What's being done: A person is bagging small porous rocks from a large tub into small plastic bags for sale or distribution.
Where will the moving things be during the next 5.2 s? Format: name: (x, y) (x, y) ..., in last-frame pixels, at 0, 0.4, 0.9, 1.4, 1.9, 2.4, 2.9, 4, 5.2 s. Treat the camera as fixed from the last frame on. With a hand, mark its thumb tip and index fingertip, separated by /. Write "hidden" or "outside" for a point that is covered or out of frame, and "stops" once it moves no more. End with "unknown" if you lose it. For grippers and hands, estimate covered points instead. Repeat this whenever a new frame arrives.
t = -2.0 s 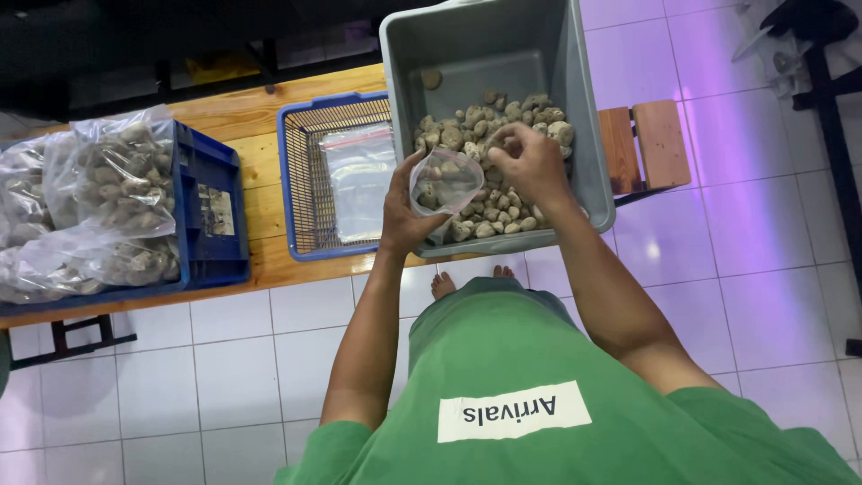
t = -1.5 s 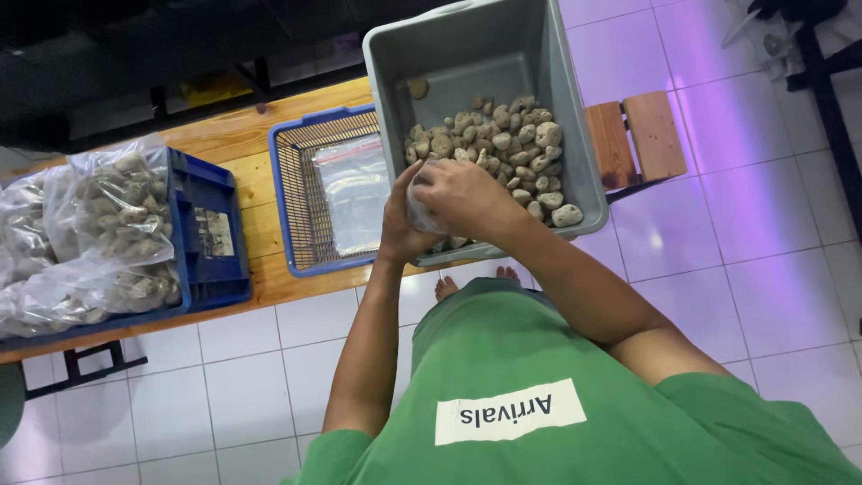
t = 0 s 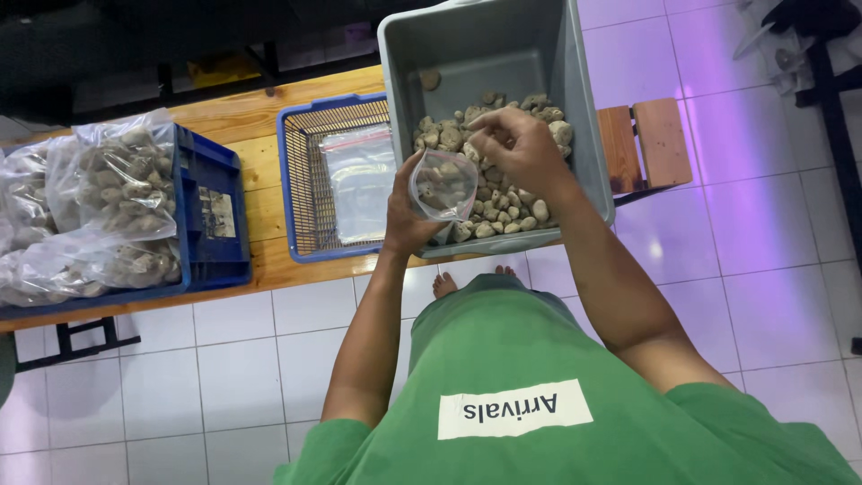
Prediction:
clear plastic zip bag: (443, 186) (444, 188) (444, 186) (444, 190) (445, 190) (441, 190) (441, 194) (469, 185) (500, 183)
small whitish rock: hidden (470, 153) (463, 130) hidden hidden hidden hidden hidden hidden
left hand: (460, 212)/(420, 148) (458, 214)/(419, 151) (462, 215)/(419, 149) (460, 216)/(417, 153) (459, 217)/(417, 155) (459, 218)/(415, 155) (458, 221)/(415, 159) (492, 208)/(454, 141) (509, 210)/(480, 150)
right hand: (474, 139)/(475, 127) (473, 160)/(470, 146) (467, 146)/(460, 120) (481, 149)/(488, 130) (485, 133)/(492, 119) (460, 151)/(461, 134) (527, 185)/(532, 189) (491, 161)/(485, 140) (541, 206)/(544, 203)

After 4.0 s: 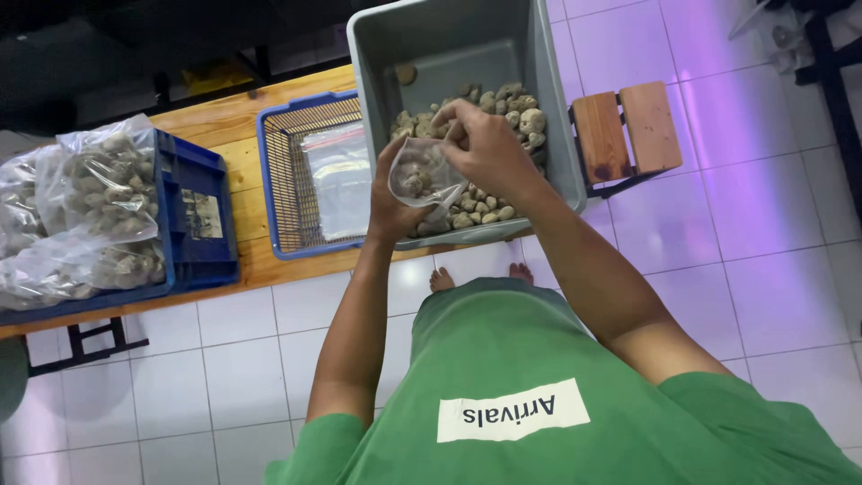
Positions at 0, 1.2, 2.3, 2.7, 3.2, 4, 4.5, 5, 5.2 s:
clear plastic zip bag: (426, 174) (462, 171) (461, 172) (461, 173) (463, 179) (461, 180) (445, 180) (445, 167) (445, 167)
large pale porous rock: hidden hidden (500, 186) (504, 152) hidden hidden hidden hidden hidden
left hand: (450, 196)/(406, 130) (473, 198)/(440, 139) (477, 200)/(445, 140) (476, 199)/(443, 139) (477, 202)/(448, 139) (480, 204)/(440, 131) (482, 212)/(439, 136) (491, 194)/(433, 115) (486, 196)/(439, 127)
right hand: (443, 148)/(436, 127) (515, 194)/(519, 191) (506, 196)/(516, 185) (495, 161)/(504, 143) (499, 123)/(497, 117) (478, 154)/(476, 136) (454, 186)/(452, 182) (449, 184)/(443, 157) (447, 185)/(445, 159)

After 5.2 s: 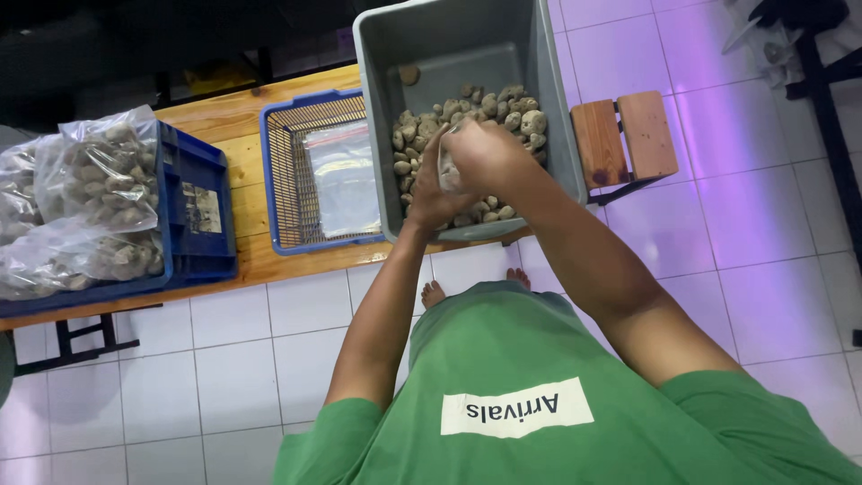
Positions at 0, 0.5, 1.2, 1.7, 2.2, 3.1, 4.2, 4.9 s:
oblong beige rock: hidden (538, 181) (538, 181) (527, 149) (518, 120) hidden hidden hidden
left hand: (491, 191)/(446, 122) (475, 185)/(442, 136) stops
right hand: (452, 179)/(452, 154) (482, 94)/(480, 96) (496, 124)/(501, 115) (513, 157)/(517, 154) (509, 129)/(506, 121) (504, 148)/(504, 145) (513, 168)/(517, 173) (488, 128)/(490, 108)

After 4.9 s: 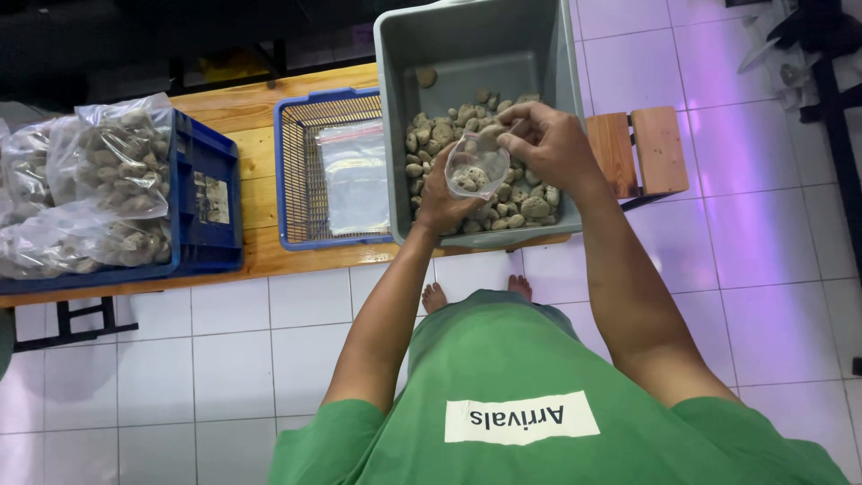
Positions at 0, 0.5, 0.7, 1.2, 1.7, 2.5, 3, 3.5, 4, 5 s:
right hand: (506, 138)/(509, 118) (533, 170)/(542, 169) (538, 183)/(544, 186) (522, 140)/(526, 129) (509, 143)/(516, 140) (483, 143)/(490, 117) (500, 187)/(509, 176) (519, 137)/(529, 111) (512, 131)/(513, 124) (498, 131)/(500, 120)

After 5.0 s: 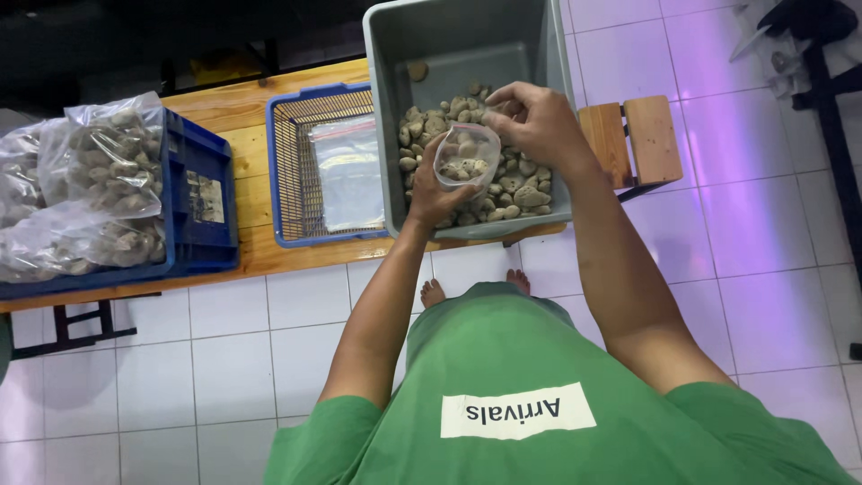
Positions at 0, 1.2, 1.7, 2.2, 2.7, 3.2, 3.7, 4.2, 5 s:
right hand: (489, 118)/(490, 108) (492, 128)/(489, 110) (494, 171)/(499, 167) (502, 148)/(507, 134) (501, 126)/(504, 127) (507, 183)/(518, 186) (495, 123)/(502, 120) (526, 182)/(532, 180) (527, 173)/(531, 176)

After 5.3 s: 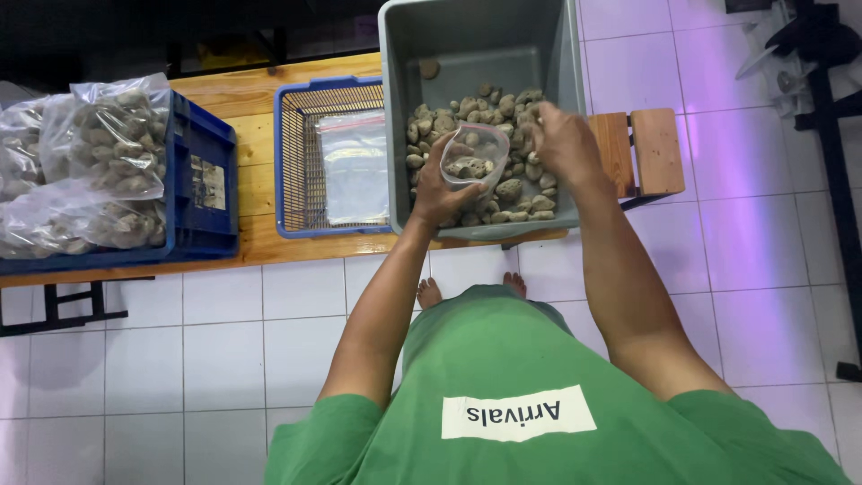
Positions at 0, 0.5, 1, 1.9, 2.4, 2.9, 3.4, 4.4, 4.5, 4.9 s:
right hand: (532, 135)/(532, 125) (518, 115)/(517, 116) (500, 164)/(500, 160) (511, 160)/(509, 161) (508, 162)/(506, 163) (514, 171)/(505, 153) (517, 166)/(509, 159) (503, 154)/(506, 148) (501, 177)/(504, 172) (507, 157)/(507, 152)

